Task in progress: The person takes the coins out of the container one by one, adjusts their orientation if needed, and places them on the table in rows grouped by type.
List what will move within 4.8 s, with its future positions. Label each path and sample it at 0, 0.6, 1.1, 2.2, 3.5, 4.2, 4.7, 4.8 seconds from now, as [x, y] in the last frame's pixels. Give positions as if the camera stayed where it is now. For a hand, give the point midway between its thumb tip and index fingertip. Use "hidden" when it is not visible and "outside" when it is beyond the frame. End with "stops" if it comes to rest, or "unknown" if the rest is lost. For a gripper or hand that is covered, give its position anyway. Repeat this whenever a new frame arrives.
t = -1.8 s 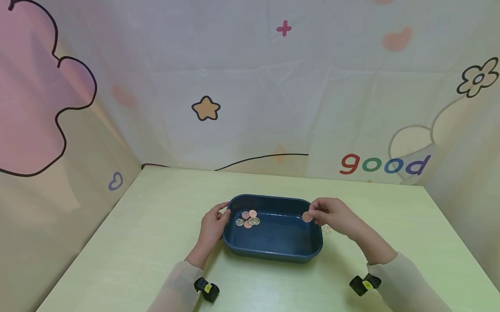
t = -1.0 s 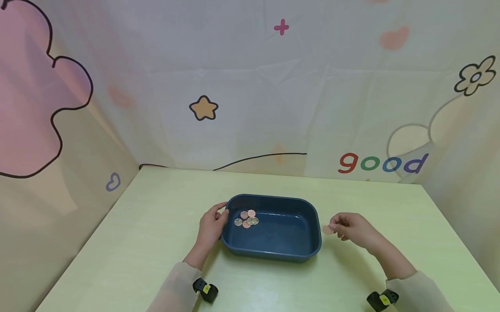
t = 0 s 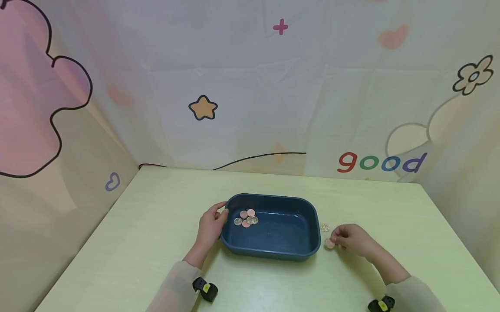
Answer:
right hand: [329, 234] [328, 235] [327, 236] [327, 237] [283, 195] [260, 204] [254, 207] [254, 208]

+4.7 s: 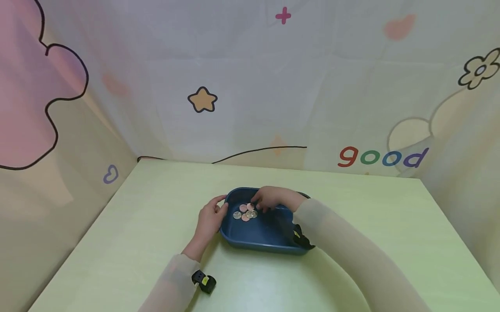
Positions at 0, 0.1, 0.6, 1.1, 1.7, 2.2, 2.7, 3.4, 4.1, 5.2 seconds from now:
copper coin: [250, 206] [250, 207] [252, 211] [254, 218] [253, 210] [261, 200] [280, 204] [321, 217] [345, 235] [346, 242]
right hand: [254, 202] [254, 202] [255, 208] [257, 212] [257, 203] [264, 195] [281, 198] [321, 211] [343, 227] [344, 232]

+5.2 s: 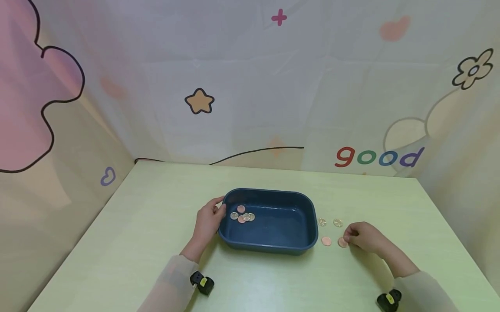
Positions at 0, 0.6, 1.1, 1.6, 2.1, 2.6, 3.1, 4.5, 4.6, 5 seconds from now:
right hand: [342, 232] [341, 232] [341, 232] [341, 231] [333, 208] [304, 191] [271, 192] [250, 211] stops

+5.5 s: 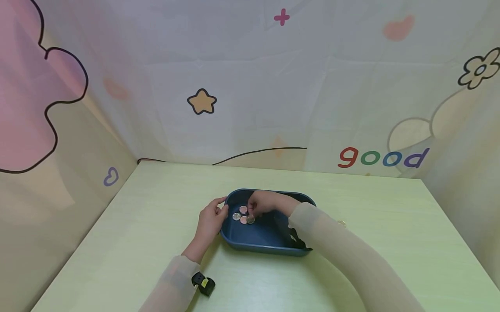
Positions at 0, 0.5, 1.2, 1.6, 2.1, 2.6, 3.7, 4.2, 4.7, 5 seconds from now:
pale gold coin: [250, 218] [250, 208] [268, 202] [283, 201] [298, 204] [314, 210] [347, 220] [357, 224] [362, 225] [363, 226]
right hand: [255, 212] [253, 201] [272, 196] [285, 195] [299, 198] [313, 204] [345, 214] [353, 215] [359, 216] [361, 217]

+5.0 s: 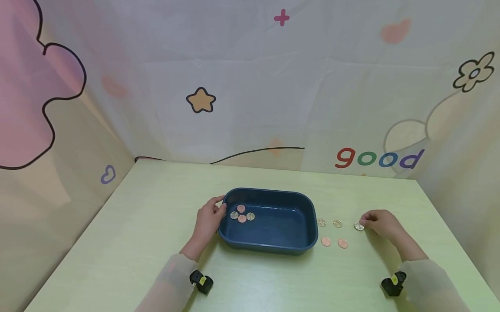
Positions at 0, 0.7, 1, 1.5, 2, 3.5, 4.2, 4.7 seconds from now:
right hand: [357, 217] [355, 217] [355, 218] [355, 215] [357, 201] [266, 193] [249, 202] [247, 206]

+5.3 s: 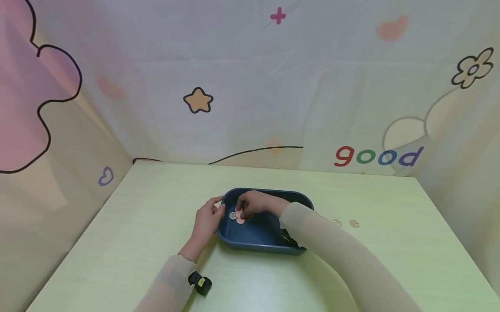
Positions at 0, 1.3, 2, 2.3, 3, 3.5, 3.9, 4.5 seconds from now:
copper coin: [239, 214] [255, 197] [299, 194] [315, 201] [343, 220] [357, 231] [362, 237] [363, 241]
right hand: [243, 210] [259, 192] [299, 191] [312, 197] [338, 215] [354, 224] [359, 228] [360, 231]

